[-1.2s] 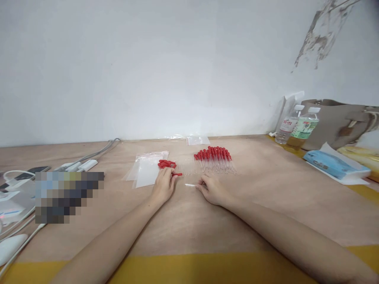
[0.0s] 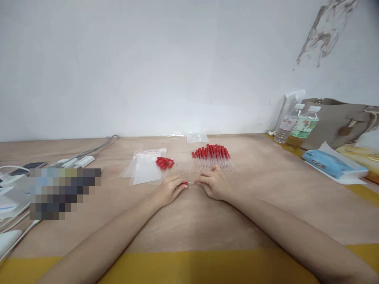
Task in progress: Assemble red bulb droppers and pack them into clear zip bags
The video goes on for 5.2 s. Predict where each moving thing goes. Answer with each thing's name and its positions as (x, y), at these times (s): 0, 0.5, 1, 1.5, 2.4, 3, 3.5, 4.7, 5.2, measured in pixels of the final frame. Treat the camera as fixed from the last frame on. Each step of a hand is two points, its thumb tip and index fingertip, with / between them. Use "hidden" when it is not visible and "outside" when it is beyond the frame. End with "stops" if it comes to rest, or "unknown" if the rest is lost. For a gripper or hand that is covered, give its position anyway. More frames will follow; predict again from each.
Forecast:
red rubber bulb: (185, 183) (185, 186) (185, 184) (191, 151) hidden hidden hidden hidden hidden
clear glass dropper tube: (195, 182) (196, 185) (194, 185) (194, 159) hidden hidden hidden hidden hidden
red rubber bulb: hidden hidden hidden hidden hidden hidden (170, 167) (186, 184) (185, 186)
clear glass dropper tube: hidden hidden hidden hidden hidden (191, 158) (198, 180) (197, 182) (196, 186)
left hand: (187, 186)/(189, 185) (189, 188)/(190, 187) (188, 188)/(190, 182) (172, 174)/(172, 168) (170, 170)/(169, 169) (166, 168)/(168, 169) (172, 169)/(174, 168) (190, 186)/(192, 186) (190, 188)/(190, 188)
right hand: (200, 181)/(194, 182) (198, 184)/(199, 188) (195, 185)/(197, 193) (196, 158)/(197, 160) (191, 162)/(194, 163) (193, 160)/(196, 163) (204, 180)/(199, 179) (204, 182)/(197, 183) (199, 184)/(199, 188)

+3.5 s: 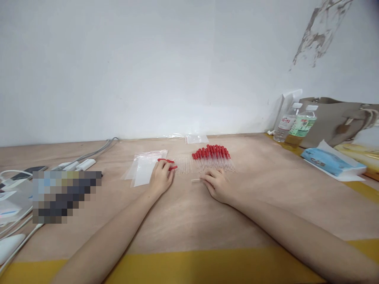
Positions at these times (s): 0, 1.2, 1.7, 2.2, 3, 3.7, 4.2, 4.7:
red rubber bulb: (172, 168) (188, 184) (186, 187) (190, 178) (194, 155) hidden hidden hidden
left hand: (173, 170)/(175, 168) (191, 186)/(193, 187) (192, 188)/(191, 188) (186, 181)/(185, 171) (168, 170)/(168, 168) (166, 168)/(165, 165) (167, 165)/(170, 162) (168, 168)/(174, 162)
right hand: (206, 180)/(201, 179) (205, 182)/(199, 183) (200, 185)/(201, 188) (201, 179)/(201, 184) (194, 157)/(198, 162) (188, 162)/(190, 165) (205, 175)/(209, 178) (205, 178)/(209, 180)

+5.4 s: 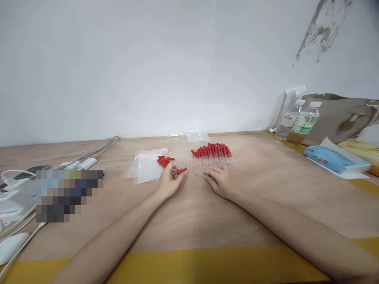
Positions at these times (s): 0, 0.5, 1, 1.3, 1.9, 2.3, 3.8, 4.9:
red rubber bulb: (181, 171) (187, 175) (188, 179) (189, 181) (190, 183) (198, 156) hidden hidden
clear glass dropper tube: (203, 174) (202, 177) (201, 181) (202, 181) (202, 182) (205, 160) hidden hidden
left hand: (184, 173)/(180, 170) (191, 178)/(189, 172) (192, 181)/(193, 181) (194, 183)/(195, 183) (195, 185)/(198, 184) (171, 169)/(169, 165) (171, 157)/(171, 155) (189, 177)/(191, 175)
right hand: (206, 176)/(203, 175) (205, 179)/(203, 178) (203, 182)/(202, 183) (205, 180)/(202, 181) (201, 181)/(202, 187) (205, 161)/(208, 169) (189, 162)/(191, 161) (206, 178)/(201, 175)

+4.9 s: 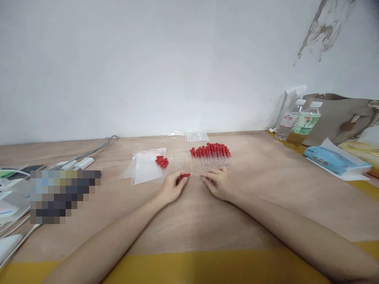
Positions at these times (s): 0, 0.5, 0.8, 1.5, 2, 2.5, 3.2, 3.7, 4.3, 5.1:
red rubber bulb: (185, 175) (185, 177) (186, 185) (186, 186) (196, 155) hidden hidden hidden hidden hidden
clear glass dropper tube: (200, 176) (197, 179) (198, 183) (198, 185) (203, 159) hidden hidden hidden hidden hidden
red rubber bulb: hidden hidden hidden hidden hidden hidden (157, 155) (164, 147) (186, 173) (187, 181)
clear glass dropper tube: hidden hidden hidden hidden hidden hidden hidden (205, 160) (200, 175) (199, 181)
left hand: (187, 178)/(189, 175) (187, 179)/(188, 179) (188, 185)/(191, 186) (191, 187)/(193, 188) (173, 169)/(172, 163) (166, 166)/(164, 160) (159, 155)/(158, 158) (163, 150)/(163, 148) (186, 176)/(188, 172) (191, 183)/(191, 183)
right hand: (205, 178)/(199, 176) (200, 185)/(192, 180) (203, 184)/(195, 183) (199, 183)/(202, 189) (205, 161)/(205, 166) (194, 154)/(200, 159) (191, 160)/(194, 164) (207, 166)/(205, 162) (201, 178)/(198, 176) (202, 180)/(199, 182)

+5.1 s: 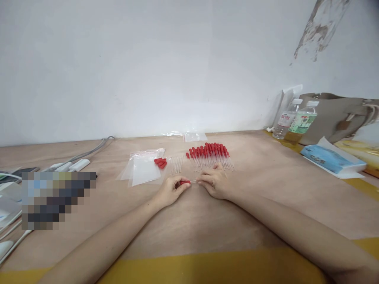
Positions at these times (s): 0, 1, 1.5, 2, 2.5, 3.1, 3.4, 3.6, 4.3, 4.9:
red rubber bulb: (185, 182) (198, 149) hidden hidden hidden hidden hidden hidden hidden hidden
clear glass dropper tube: (197, 181) (204, 155) hidden hidden hidden hidden hidden hidden hidden hidden
red rubber bulb: hidden hidden hidden hidden hidden (164, 164) (176, 166) (185, 175) (187, 183) (187, 185)
clear glass dropper tube: hidden hidden hidden hidden hidden (199, 164) (202, 172) (200, 176) (199, 182) (199, 183)
left hand: (189, 184)/(190, 184) (166, 168)/(164, 163) (160, 165)/(160, 159) (165, 167)/(168, 160) (168, 165)/(167, 161) (165, 163)/(167, 162) (175, 168)/(178, 165) (186, 177)/(188, 177) (191, 184)/(192, 186) (191, 187)/(193, 186)
right hand: (201, 181)/(198, 183) (202, 154)/(204, 159) (190, 155)/(195, 159) (184, 164)/(186, 160) (186, 166)/(186, 162) (203, 167)/(200, 165) (205, 174)/(203, 173) (203, 178)/(200, 178) (205, 181)/(200, 183) (200, 183)/(204, 188)

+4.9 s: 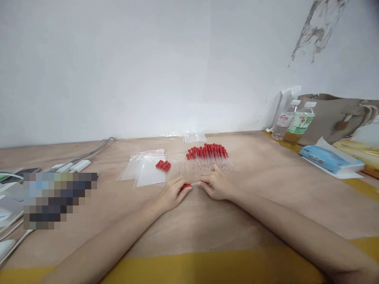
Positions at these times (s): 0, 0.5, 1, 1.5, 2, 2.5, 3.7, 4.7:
red rubber bulb: (186, 185) (190, 176) (198, 150) hidden hidden hidden hidden hidden
clear glass dropper tube: (197, 184) (201, 180) (201, 157) hidden hidden hidden hidden hidden
red rubber bulb: hidden hidden hidden hidden (159, 164) (184, 180) (183, 184) (198, 155)
clear glass dropper tube: hidden hidden hidden hidden (189, 158) (199, 172) (195, 183) (205, 160)
left hand: (190, 187)/(191, 187) (179, 176)/(177, 167) (169, 170)/(166, 163) (166, 169)/(167, 165) (161, 165)/(163, 162) (187, 182)/(181, 183) (187, 185)/(188, 185) (171, 170)/(169, 162)
right hand: (199, 183)/(202, 189) (204, 179)/(203, 184) (200, 153)/(204, 158) (187, 164)/(190, 167) (191, 160)/(193, 162) (205, 174)/(199, 173) (200, 182)/(197, 185) (204, 163)/(203, 165)

